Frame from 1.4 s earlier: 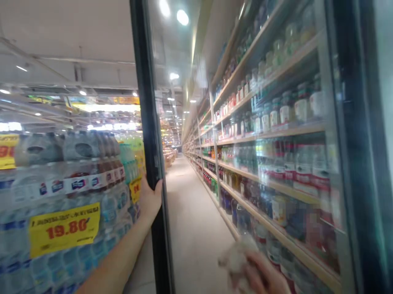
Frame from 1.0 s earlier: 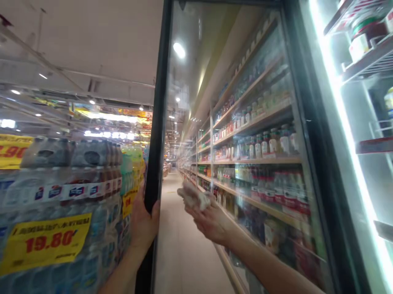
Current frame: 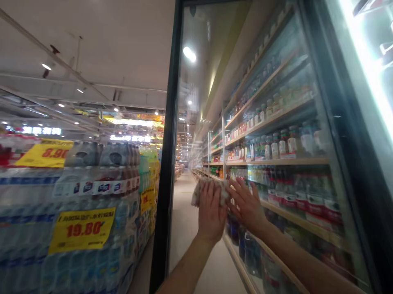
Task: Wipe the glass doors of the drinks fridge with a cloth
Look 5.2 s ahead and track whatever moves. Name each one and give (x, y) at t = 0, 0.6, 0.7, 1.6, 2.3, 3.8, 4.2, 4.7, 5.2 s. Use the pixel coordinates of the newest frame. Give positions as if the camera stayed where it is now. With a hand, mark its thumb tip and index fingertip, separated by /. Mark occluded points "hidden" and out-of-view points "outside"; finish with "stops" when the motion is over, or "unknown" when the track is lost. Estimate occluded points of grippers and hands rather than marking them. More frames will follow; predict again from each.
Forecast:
off-white cleaning cloth: (209, 192) (202, 159) (232, 168) (345, 233) (300, 239) (189, 220) (194, 222) (198, 230) (238, 231)
left hand: (218, 197)/(215, 181) (230, 175)/(227, 159) (243, 184)/(244, 167) (351, 234)/(361, 228) (296, 233)/(310, 223) (205, 267)/(208, 245) (206, 258)/(210, 237) (179, 281)/(182, 255) (190, 283)/(194, 257)
right hand: (232, 201)/(226, 187) (302, 213)/(309, 196) (304, 217)/(310, 198) (386, 272)/(377, 248) (338, 251)/(330, 228) (251, 278)/(239, 255) outside/(232, 275) (190, 252)/(185, 234) (229, 281)/(219, 260)

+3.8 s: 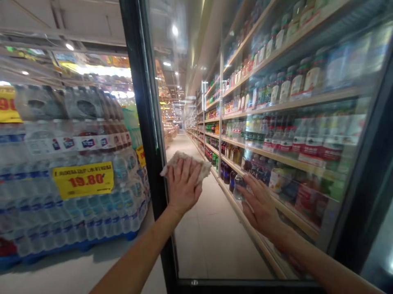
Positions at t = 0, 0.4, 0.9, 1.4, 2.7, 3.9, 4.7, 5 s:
off-white cleaning cloth: (185, 167) (190, 168) (195, 175) (236, 174) (281, 210) (263, 186) (329, 147) (311, 149)
left hand: (203, 202)/(206, 186) (204, 196)/(208, 180) (180, 214)/(180, 196) (190, 213)/(192, 196) (232, 217)/(239, 200) (230, 195)/(229, 179) (217, 183)/(212, 167) (213, 178)/(206, 163)
right hand: (245, 207)/(236, 192) (241, 221)/(229, 206) (188, 192)/(181, 179) (224, 210)/(216, 197) (272, 228)/(269, 212) (275, 191)/(269, 174) (281, 167)/(285, 148) (278, 167)/(278, 149)

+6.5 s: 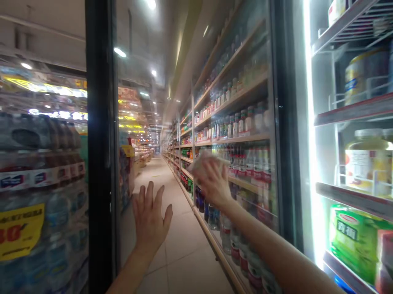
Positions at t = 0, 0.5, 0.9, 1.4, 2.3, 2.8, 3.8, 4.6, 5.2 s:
off-white cleaning cloth: (208, 167) (220, 154) (178, 152) (141, 257) (206, 207) (209, 244) (224, 219) (231, 234) (244, 245)
left hand: (168, 204)/(164, 187) (160, 202)/(154, 185) (130, 228)/(124, 207) (117, 270)/(121, 245) (156, 258)/(160, 235) (175, 246)/(175, 224) (178, 242)/(176, 222) (181, 256)/(184, 235) (175, 267)/(178, 243)
right hand: (211, 178)/(206, 166) (202, 175)/(197, 162) (165, 190)/(156, 177) (138, 274)/(126, 264) (200, 244)/(191, 231) (209, 250)/(199, 241) (231, 231)/(222, 217) (235, 251)/(225, 235) (235, 262)/(237, 243)

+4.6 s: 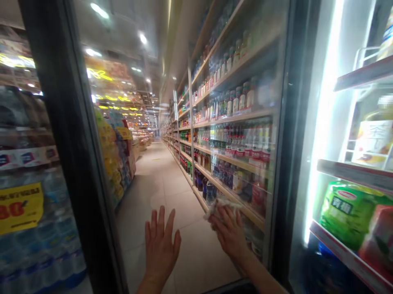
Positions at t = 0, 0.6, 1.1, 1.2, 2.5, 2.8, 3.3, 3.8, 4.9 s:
off-white cleaning cloth: (223, 210) (235, 219) (195, 239) (209, 229) (141, 250) (141, 213) (140, 174) (162, 202) (249, 184)
left hand: (173, 228)/(174, 211) (167, 238)/(169, 218) (158, 250)/(160, 229) (152, 252)/(153, 232) (124, 264)/(124, 241) (126, 254)/(125, 231) (153, 189)/(141, 173) (153, 205)/(160, 188) (248, 185)/(254, 171)
right hand: (226, 224)/(217, 211) (226, 233)/(228, 217) (202, 253)/(189, 236) (207, 247)/(196, 232) (134, 267)/(122, 255) (135, 237)/(123, 224) (206, 210)/(198, 196) (214, 217)/(209, 204) (266, 205)/(262, 191)

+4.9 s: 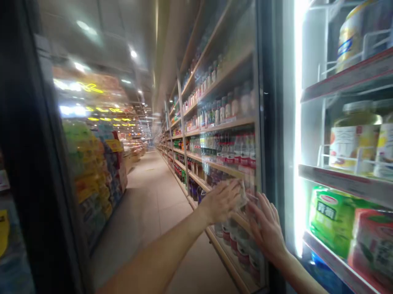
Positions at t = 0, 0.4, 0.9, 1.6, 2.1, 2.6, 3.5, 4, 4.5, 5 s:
off-white cleaning cloth: (235, 194) (259, 166) (250, 131) (185, 94) (110, 84) (106, 44) (161, 3) (233, 47) (249, 65) (152, 86)
left hand: (234, 196)/(239, 181) (259, 171)/(264, 159) (244, 137)/(250, 123) (178, 111)/(165, 81) (82, 110)/(53, 79) (22, 97)/outside (33, 56)/outside (82, 76)/(66, 55) (91, 79)/(69, 55) (107, 112)/(97, 92)
right hand: (254, 215)/(249, 201) (268, 205)/(269, 189) (262, 183)/(261, 170) (186, 102)/(190, 85) (125, 99)/(118, 79) (81, 69)/(81, 48) outside (208, 26)/(216, 21) (231, 57)/(241, 51) (153, 102)/(152, 83)

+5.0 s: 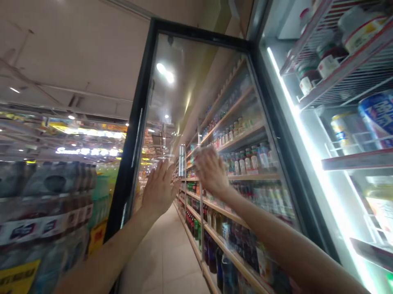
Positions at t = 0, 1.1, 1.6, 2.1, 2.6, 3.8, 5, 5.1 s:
off-white cleaning cloth: (206, 159) (168, 198) (231, 158) (257, 160) (230, 179) (181, 205) (230, 195) (274, 197)
left hand: (179, 180)/(173, 165) (160, 193)/(158, 174) (170, 197)/(163, 180) (176, 195)/(166, 179) (178, 195)/(167, 180) (172, 252)/(175, 228) (176, 226)/(170, 205) (177, 227)/(170, 206)
right hand: (206, 170)/(205, 157) (174, 196)/(164, 185) (214, 169)/(215, 155) (237, 166)/(240, 155) (232, 188)/(230, 174) (190, 207)/(182, 191) (227, 212)/(224, 195) (252, 204)/(257, 188)

